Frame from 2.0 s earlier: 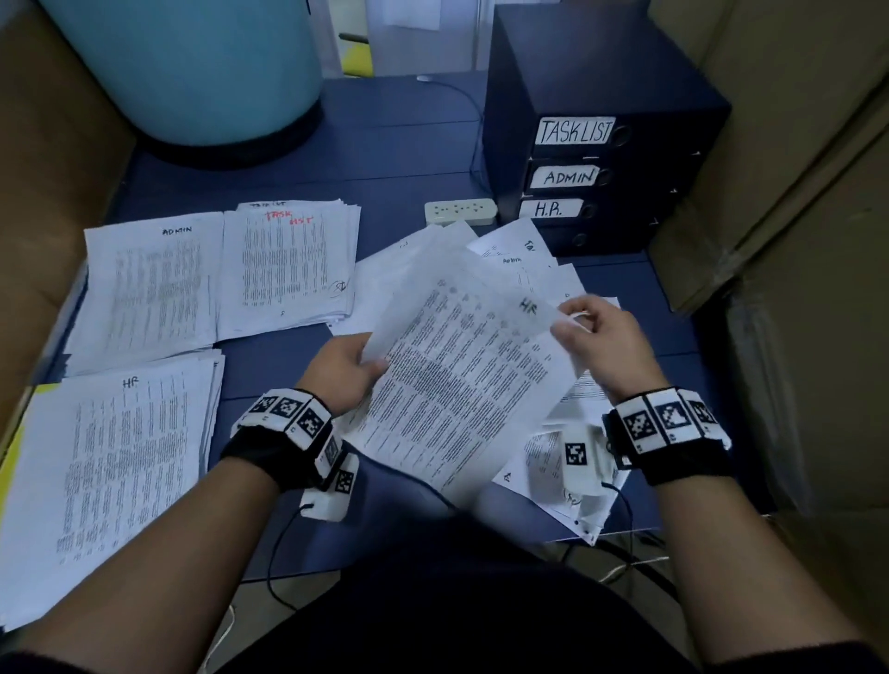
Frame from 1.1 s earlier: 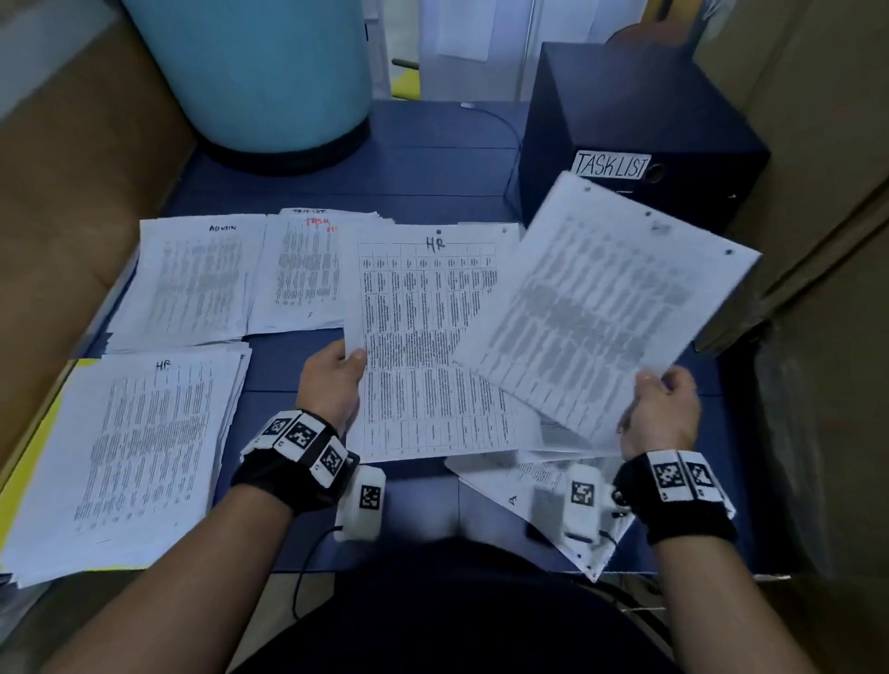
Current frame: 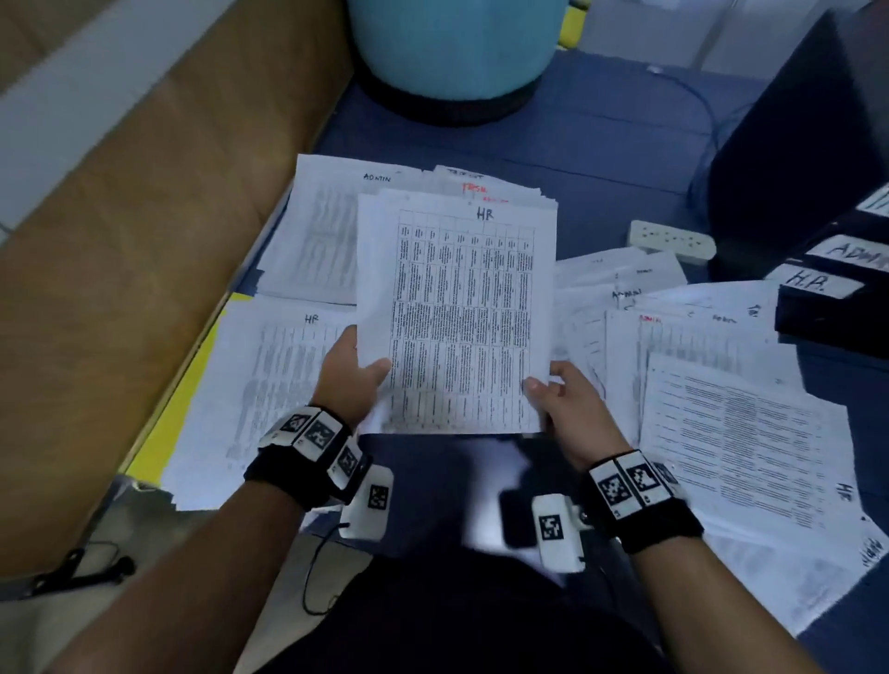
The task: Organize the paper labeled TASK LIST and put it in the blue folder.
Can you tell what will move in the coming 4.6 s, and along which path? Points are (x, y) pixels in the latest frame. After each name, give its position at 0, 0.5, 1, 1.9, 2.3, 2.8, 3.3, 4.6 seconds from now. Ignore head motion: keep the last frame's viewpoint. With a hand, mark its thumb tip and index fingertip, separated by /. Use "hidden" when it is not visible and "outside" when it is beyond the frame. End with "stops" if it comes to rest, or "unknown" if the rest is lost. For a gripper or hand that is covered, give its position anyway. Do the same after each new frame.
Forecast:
printed sheets labeled HR: (458, 314) (310, 379) (296, 398) stops
printed sheets labeled HR: (747, 445) (747, 445) (747, 445) (686, 436) (679, 432) (714, 403) (664, 371) (704, 362)
left hand: (386, 362)/(380, 337) (229, 391)/(217, 363) (298, 359)/(292, 329) (639, 460)/(643, 438) (639, 461)/(639, 437) (677, 396)/(677, 331) (637, 383)/(646, 374) (597, 366)/(601, 358)
right hand: (527, 382)/(529, 371) (366, 378)/(371, 386) (406, 383)/(423, 393) (793, 513)/(847, 531) (803, 519)/(834, 519) outside (796, 448)/(812, 430) (839, 434)/(822, 434)

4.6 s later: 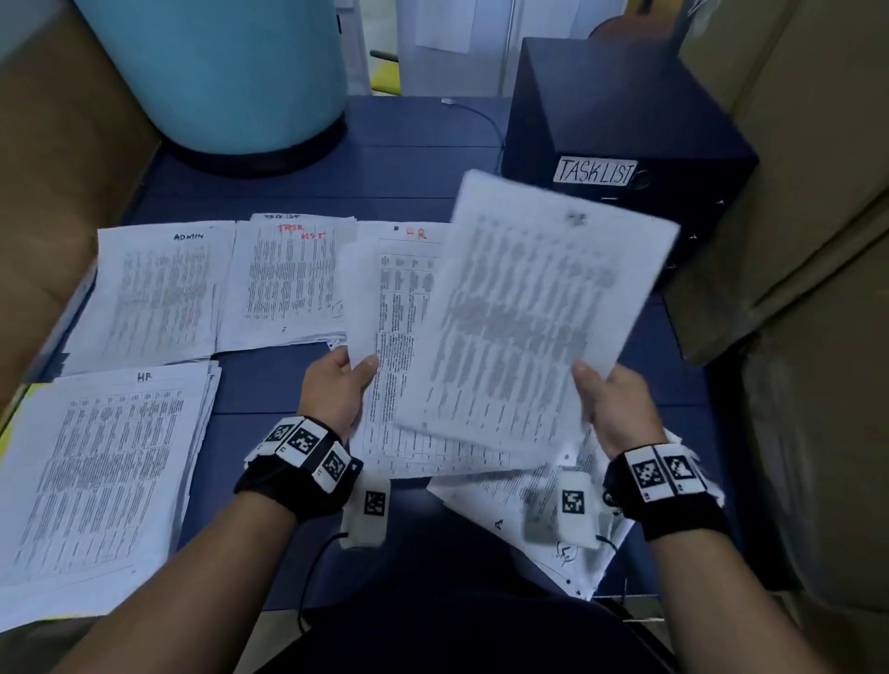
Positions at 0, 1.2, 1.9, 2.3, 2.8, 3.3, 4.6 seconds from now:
printed sheets labeled HR: (500, 333) (481, 361) (278, 385) (92, 460) (93, 480) stops
sheets with large red ADMIN heading: (514, 507) (514, 507) (514, 507) (514, 507) (514, 507) (524, 446) (528, 440)
left hand: (377, 359)/(382, 350) (380, 352)/(392, 345) (196, 419)/(194, 386) outside (123, 447)/(137, 424) (421, 433)/(429, 413) (465, 429)/(467, 427)
right hand: (577, 362)/(568, 366) (547, 385)/(540, 362) (345, 399)/(346, 395) (185, 459)/(187, 457) (259, 438)/(273, 450) (538, 462)/(586, 454) (552, 449)/(582, 446)

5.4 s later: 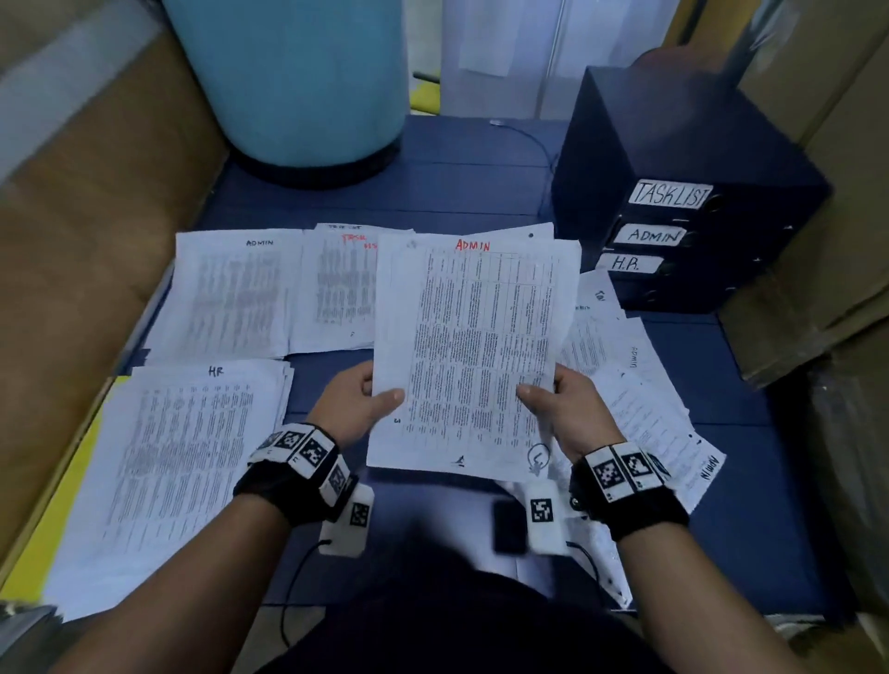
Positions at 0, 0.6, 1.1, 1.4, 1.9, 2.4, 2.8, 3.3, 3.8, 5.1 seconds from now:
sheets with large red ADMIN heading: (469, 354) (458, 340) (504, 335) (493, 352) (394, 349) (235, 272) (242, 301) (228, 298) stops
sheets with sideways black ADMIN label: (660, 438) (660, 438) (660, 438) (660, 438) (660, 438) (660, 438) (660, 438) (660, 438) (609, 454) (622, 387)
left hand: (402, 393)/(404, 372) (330, 373)/(337, 347) (384, 360)/(405, 354) (435, 379)/(436, 363) (317, 411)/(285, 351) (140, 324)/(117, 253) (167, 328)/(174, 309) (284, 308)/(289, 284) (505, 413)/(511, 397) (504, 393)/(492, 411)
right hand: (519, 389)/(513, 378) (545, 372)/(536, 382) (548, 378)/(535, 370) (531, 385)/(524, 374) (433, 375)/(424, 359) (357, 363)/(359, 373) (359, 358)/(397, 390) (464, 407)/(463, 417) (607, 450)/(624, 447) (635, 441)/(625, 420)

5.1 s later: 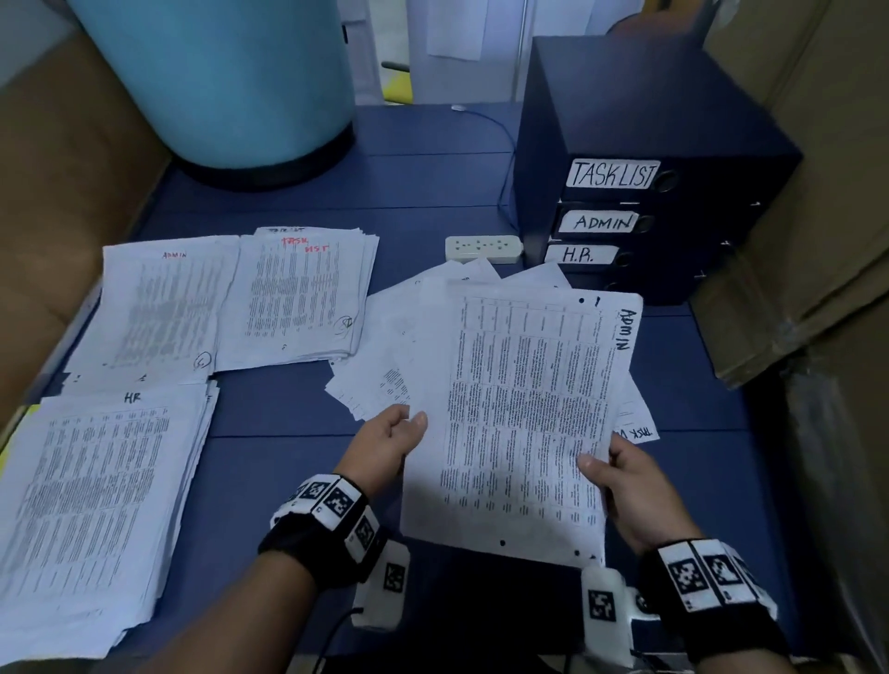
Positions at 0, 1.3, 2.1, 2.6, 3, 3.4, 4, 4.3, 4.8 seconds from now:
sheets with sideways black ADMIN label: (517, 417) (512, 448) (503, 438) (437, 393) (316, 364) (222, 382) (190, 316) (174, 315) (103, 249)
left hand: (425, 414)/(406, 436) (410, 437)/(417, 435) (432, 418)/(425, 433) (359, 413)/(333, 362) (209, 417)/(177, 364) (111, 442)/(113, 415) (20, 470)/(26, 443) (47, 471)/(54, 448) (52, 472)/(59, 448)
right hand: (578, 462)/(565, 439) (597, 465)/(601, 475) (575, 459)/(578, 459) (476, 443)/(473, 417) (352, 409)/(343, 387) (235, 430)/(227, 421) (212, 360)/(226, 349) (204, 359)/(223, 338) (154, 310)/(139, 296)

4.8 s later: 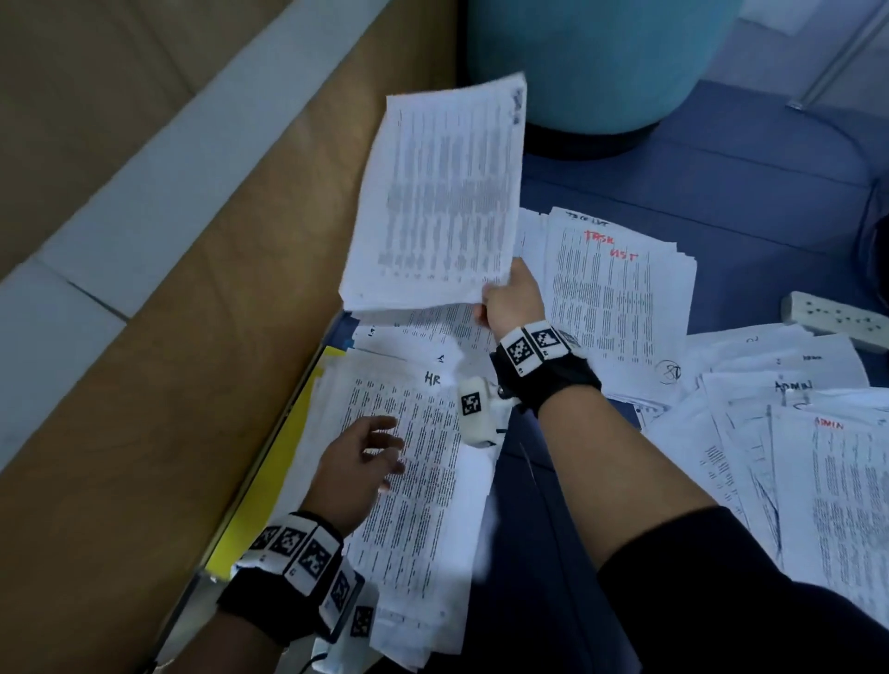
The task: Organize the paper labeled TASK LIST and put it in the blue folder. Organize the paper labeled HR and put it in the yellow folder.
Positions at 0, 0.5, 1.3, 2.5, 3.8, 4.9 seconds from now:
sheets with sideways black ADMIN label: (442, 197) (459, 274) (451, 268) stops
sheets with small red ADMIN label: (840, 500) (840, 500) (840, 500) (785, 580) (703, 583) (859, 603)
loose pile of printed sheets: (715, 417) (715, 417) (715, 417) (744, 400) (652, 493) (672, 475)
left hand: (390, 448)/(397, 424) (412, 431)/(420, 411) (772, 549)/(768, 518) (780, 453)/(744, 372) (690, 572)/(663, 498) (695, 585)/(664, 503)
right hand: (496, 293)/(484, 271) (505, 334)/(518, 333) outside (888, 648)/outside (793, 646)/(832, 612) outside

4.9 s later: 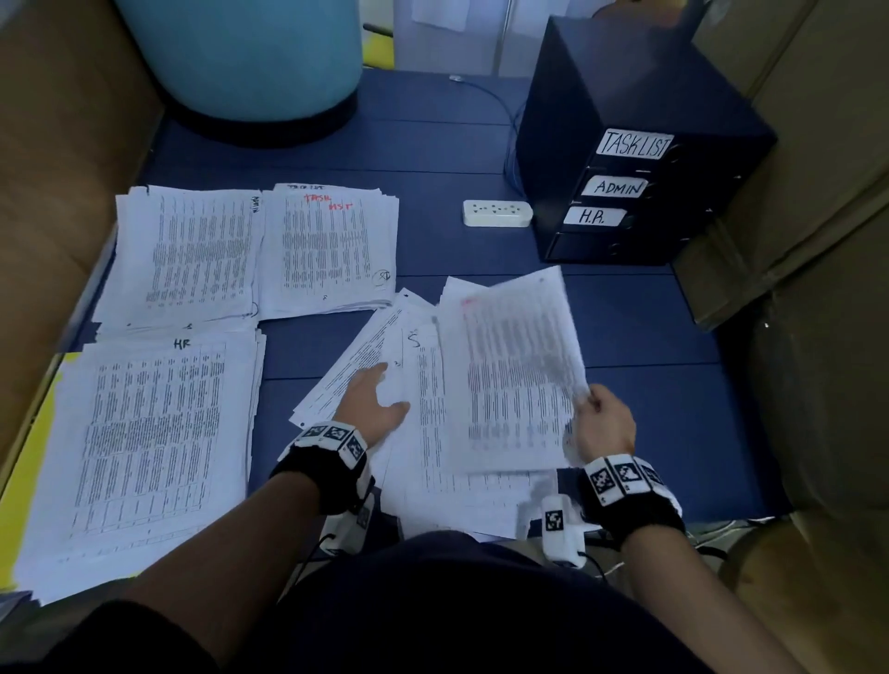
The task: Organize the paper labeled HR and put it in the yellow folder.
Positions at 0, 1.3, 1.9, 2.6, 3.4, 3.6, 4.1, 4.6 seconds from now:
sheets with small red ADMIN label: (511, 372) (387, 373) (419, 370) (409, 347) (189, 249) (187, 258) stops
sheets with cursive Admin label: hidden hidden hidden (515, 365) (515, 365) (515, 365) (515, 365) (473, 407)
left hand: (407, 403)/(384, 362) (323, 367)/(294, 347) (357, 364)/(348, 342) (345, 343)/(335, 339) (78, 395)/(69, 380) (86, 399)/(85, 382) (311, 352)/(317, 341) (421, 393)/(414, 375)
right hand: (585, 396)/(575, 407) (533, 440)/(532, 431) (568, 382)/(561, 385) (475, 374)/(471, 361) (235, 290)/(234, 288) (221, 297)/(229, 299) (427, 357)/(436, 369) (525, 408)/(553, 393)

